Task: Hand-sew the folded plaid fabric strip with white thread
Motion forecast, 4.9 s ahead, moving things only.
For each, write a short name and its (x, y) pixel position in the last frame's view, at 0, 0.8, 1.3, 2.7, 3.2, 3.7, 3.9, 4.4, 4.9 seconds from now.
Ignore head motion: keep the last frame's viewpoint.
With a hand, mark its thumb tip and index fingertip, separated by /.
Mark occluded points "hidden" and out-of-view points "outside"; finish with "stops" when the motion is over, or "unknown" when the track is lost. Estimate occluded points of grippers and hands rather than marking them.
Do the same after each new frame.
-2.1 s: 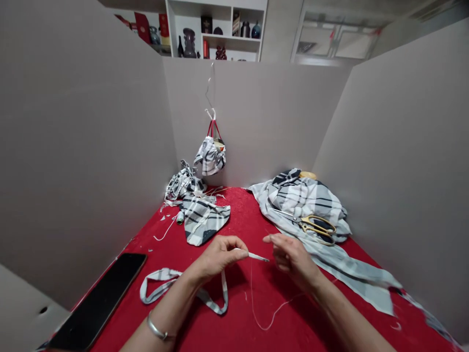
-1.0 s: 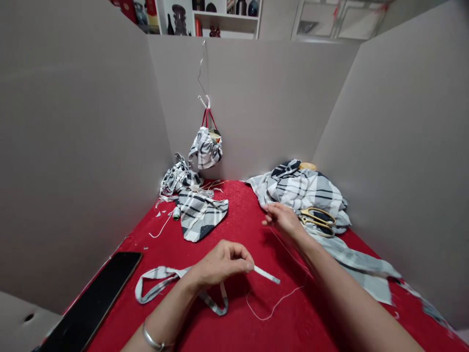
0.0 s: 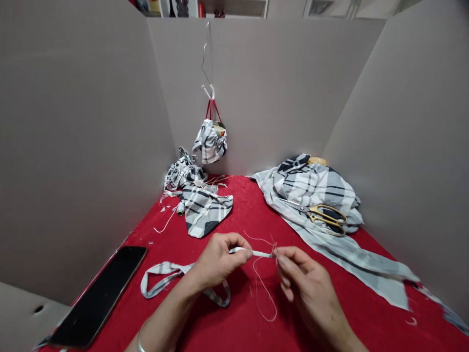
narrow folded plaid fabric strip: (226, 286) (224, 284) (223, 286) (193, 268) (197, 266) (200, 267) (197, 267) (222, 284) (223, 282)
needle with white thread: (262, 284) (256, 264) (255, 265) (261, 275) (262, 278) (266, 279) (262, 270) (254, 271) (256, 265)
left hand: (252, 252)/(252, 256) (252, 247)/(253, 253) (253, 250)/(254, 254) (254, 253)/(260, 259) (256, 252)/(261, 259) (261, 257)/(265, 263) (260, 253)/(261, 261) (249, 250)/(246, 252) (245, 248)/(244, 253)
right hand: (276, 254)/(272, 256) (262, 270)/(253, 260) (261, 271)/(252, 261) (268, 272)/(268, 241) (266, 271)/(258, 266) (272, 261)/(271, 246) (269, 255)/(268, 235) (258, 275)/(248, 254) (264, 246)/(270, 259)

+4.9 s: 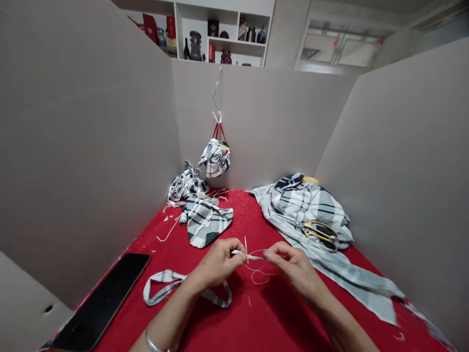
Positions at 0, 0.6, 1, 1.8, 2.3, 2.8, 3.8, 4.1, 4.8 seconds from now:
narrow folded plaid fabric strip: (226, 287) (224, 284) (227, 285) (230, 285) (229, 286) (229, 290) (230, 291) (198, 275) (222, 286)
needle with white thread: (257, 271) (261, 280) (260, 279) (259, 285) (259, 282) (258, 272) (255, 292) (262, 271) (254, 263)
left hand: (247, 256)/(246, 261) (247, 256)/(243, 258) (245, 253)/(243, 256) (248, 247)/(244, 250) (249, 251)/(245, 255) (247, 248)/(245, 252) (254, 260)/(252, 264) (264, 274)/(262, 276) (246, 253)/(242, 258)
right hand: (264, 253)/(269, 266) (270, 254)/(270, 254) (262, 260)/(262, 269) (262, 266)/(263, 270) (268, 250)/(276, 263) (237, 277)/(232, 285) (252, 251)/(255, 261) (259, 237)/(262, 244) unknown

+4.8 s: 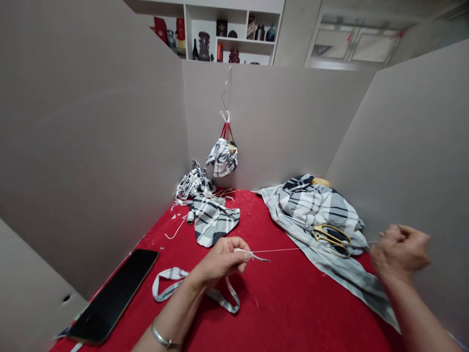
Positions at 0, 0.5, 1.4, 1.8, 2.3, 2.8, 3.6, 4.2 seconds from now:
narrow folded plaid fabric strip: (230, 286) (233, 289) (232, 290) (232, 289) (234, 291) (235, 293) (246, 262) (230, 259)
needle with white thread: (262, 264) (256, 258) (278, 264) (280, 268) (269, 281) (272, 282) (279, 281) (292, 287)
left hand: (254, 254)/(250, 259) (255, 255)/(253, 259) (257, 261)/(254, 263) (257, 258)/(253, 261) (260, 259)/(255, 262) (259, 251)/(260, 269) (259, 270)/(258, 263) (216, 258)/(216, 273)

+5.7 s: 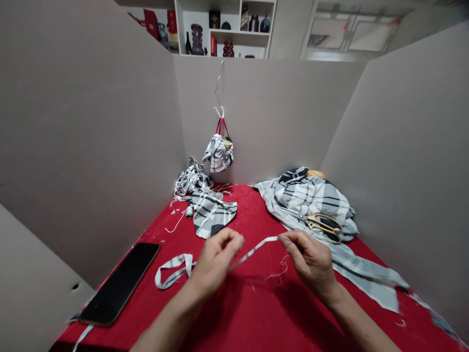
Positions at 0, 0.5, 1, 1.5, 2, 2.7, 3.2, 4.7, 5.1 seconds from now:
narrow folded plaid fabric strip: (191, 268) (243, 249) (248, 247) (251, 249) (252, 250) (243, 259) (248, 256) (261, 260) (259, 260)
left hand: (247, 244)/(248, 254) (244, 230)/(245, 250) (246, 243)/(244, 242) (249, 245)/(250, 252) (251, 248)/(248, 252) (252, 266)/(257, 263) (255, 259)/(256, 260) (250, 260)/(258, 268) (250, 262)/(258, 265)
right hand: (285, 239)/(281, 245) (295, 246)/(293, 250) (301, 244)/(299, 247) (303, 246)/(300, 247) (302, 245)/(299, 247) (308, 246)/(306, 248) (312, 248)/(310, 251) (305, 256)/(300, 260) (305, 257)/(300, 263)

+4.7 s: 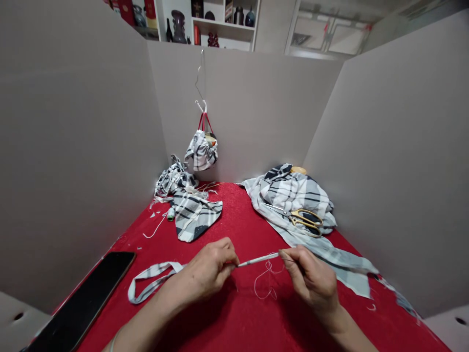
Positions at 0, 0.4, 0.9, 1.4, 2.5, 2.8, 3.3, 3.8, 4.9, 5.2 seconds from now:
narrow folded plaid fabric strip: (242, 264) (241, 263) (236, 265) (229, 266) (243, 267) (237, 268) (213, 298) (219, 292) stops
needle with white thread: (266, 280) (268, 280) (266, 285) (265, 285) (260, 295) (261, 294) (260, 297) (252, 296) (244, 296) (242, 296)
left hand: (231, 264)/(240, 272) (232, 266)/(240, 268) (227, 266)/(236, 267) (246, 276)/(245, 266) (241, 263)/(236, 270) (235, 266)/(229, 276) (236, 276)/(238, 281) (242, 260)/(244, 265) (246, 256)/(244, 262) (242, 259)/(244, 257)
right hand: (286, 256)/(281, 261) (286, 258)/(281, 264) (280, 260)/(277, 266) (279, 266)/(274, 269) (273, 273)/(269, 277) (278, 266)/(274, 269) (280, 265)/(277, 271) (282, 271)/(278, 275) (251, 259)/(251, 269) (247, 258)/(249, 270)

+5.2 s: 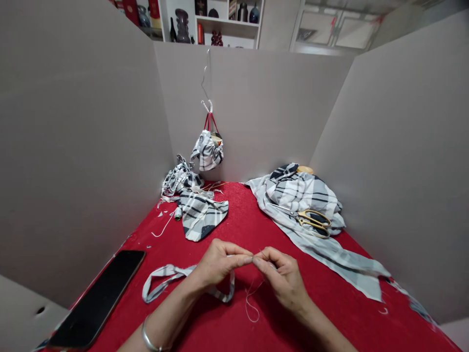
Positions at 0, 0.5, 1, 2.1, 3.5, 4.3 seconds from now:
narrow folded plaid fabric strip: (231, 290) (228, 288) (192, 272) (189, 270) (190, 270) (192, 271)
needle with white thread: (252, 296) (251, 298) (251, 274) (244, 272) (243, 269) (247, 283)
left hand: (252, 260)/(253, 257) (245, 254)/(244, 259) (236, 244)/(240, 248) (237, 243)/(240, 247) (240, 245)/(243, 248) (245, 254)/(249, 257)
right hand: (257, 258)/(259, 270) (248, 271)/(254, 276) (257, 289)/(257, 294) (249, 263)/(242, 252) (250, 261)/(241, 251) (259, 269)/(247, 259)

